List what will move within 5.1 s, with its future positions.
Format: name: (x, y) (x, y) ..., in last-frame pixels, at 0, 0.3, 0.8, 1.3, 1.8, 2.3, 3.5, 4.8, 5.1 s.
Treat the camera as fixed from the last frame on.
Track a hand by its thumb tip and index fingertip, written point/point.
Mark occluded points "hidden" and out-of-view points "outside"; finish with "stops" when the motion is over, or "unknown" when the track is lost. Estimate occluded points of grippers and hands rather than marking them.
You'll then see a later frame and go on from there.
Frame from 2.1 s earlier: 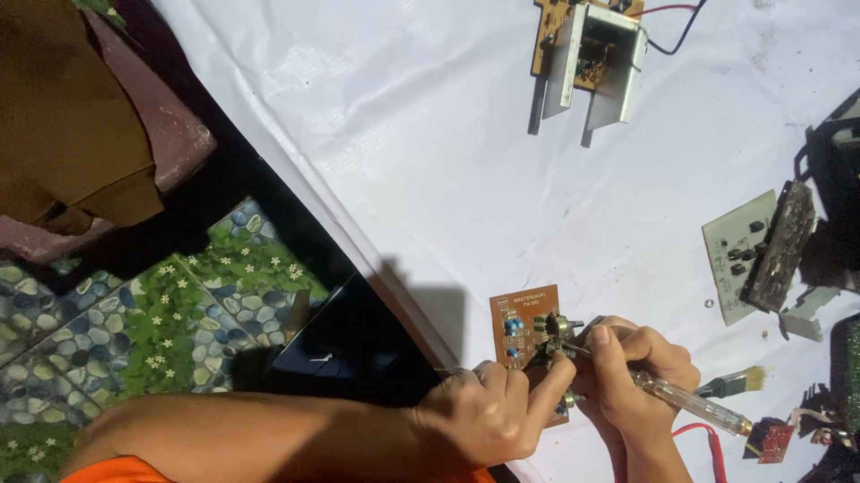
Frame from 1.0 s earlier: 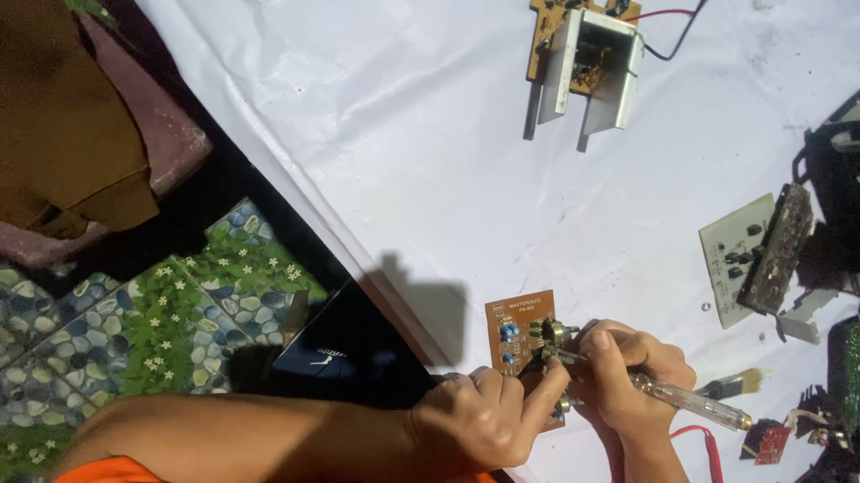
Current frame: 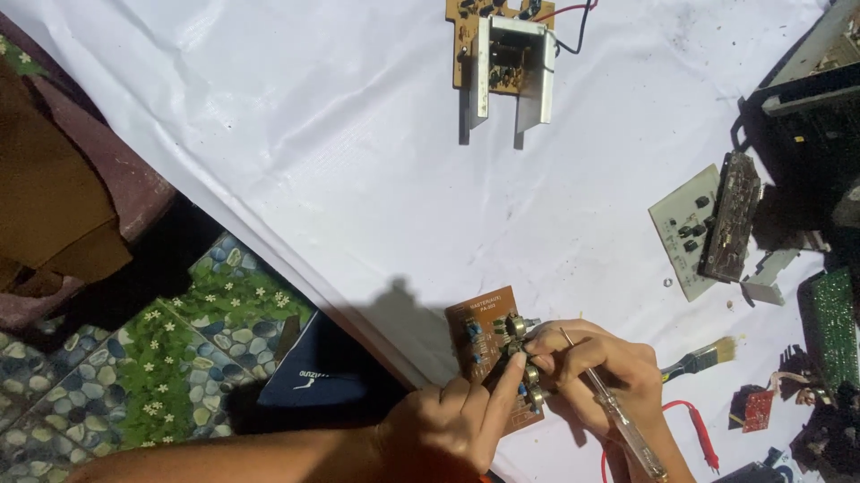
left hand: (509, 392)/(513, 357) (495, 389)/(511, 356) (498, 387)/(512, 353) (494, 381)/(511, 349) (488, 389)/(503, 362) (358, 362)/(364, 340) (249, 390)/(245, 400) (524, 390)/(527, 358) (526, 381)/(529, 353)
right hand: (548, 358)/(564, 383) (540, 362)/(566, 387) (539, 364)/(568, 387) (539, 361)/(568, 386) (540, 360)/(570, 383) (545, 357)/(576, 378) (549, 359)/(578, 378) (543, 383)/(576, 385) (541, 378)/(576, 385)

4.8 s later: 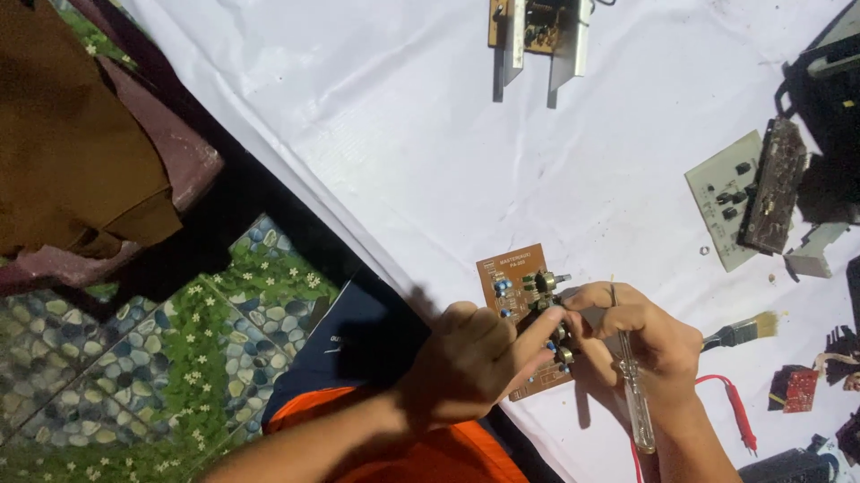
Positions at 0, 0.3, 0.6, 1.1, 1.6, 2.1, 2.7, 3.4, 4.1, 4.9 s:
clear-handled tester screwdriver: (630, 370) (627, 369) (625, 366) (725, 392) (641, 383) (630, 383) (629, 381) (629, 378) (627, 380) (641, 368)
left hand: (547, 349)/(552, 312) (549, 338)/(553, 307) (543, 338)/(549, 306) (538, 335)/(550, 304) (537, 334)/(552, 303) (538, 333)/(549, 305) (539, 334)/(545, 305) (534, 336)/(543, 304) (531, 335)/(543, 305) (533, 343)/(562, 311)
right hand: (567, 340)/(600, 340) (565, 334)/(601, 340) (570, 323)/(598, 341) (694, 335)/(672, 323) (599, 338)/(598, 354) (591, 339)/(593, 361) (593, 334)/(595, 359) (598, 324)/(609, 366) (596, 317)/(599, 363) (595, 309)/(604, 355)

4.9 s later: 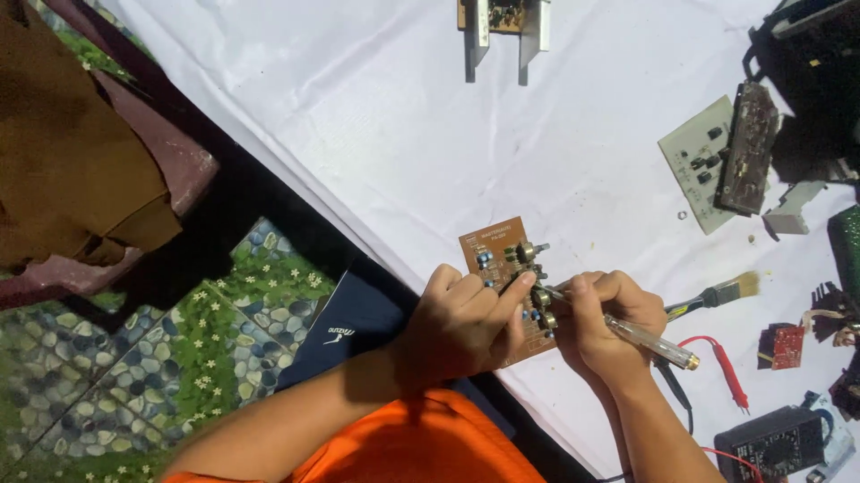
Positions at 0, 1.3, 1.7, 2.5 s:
right hand: (575, 275)/(587, 319) (554, 286)/(560, 282) (547, 282)/(559, 292) (565, 294)/(585, 302)

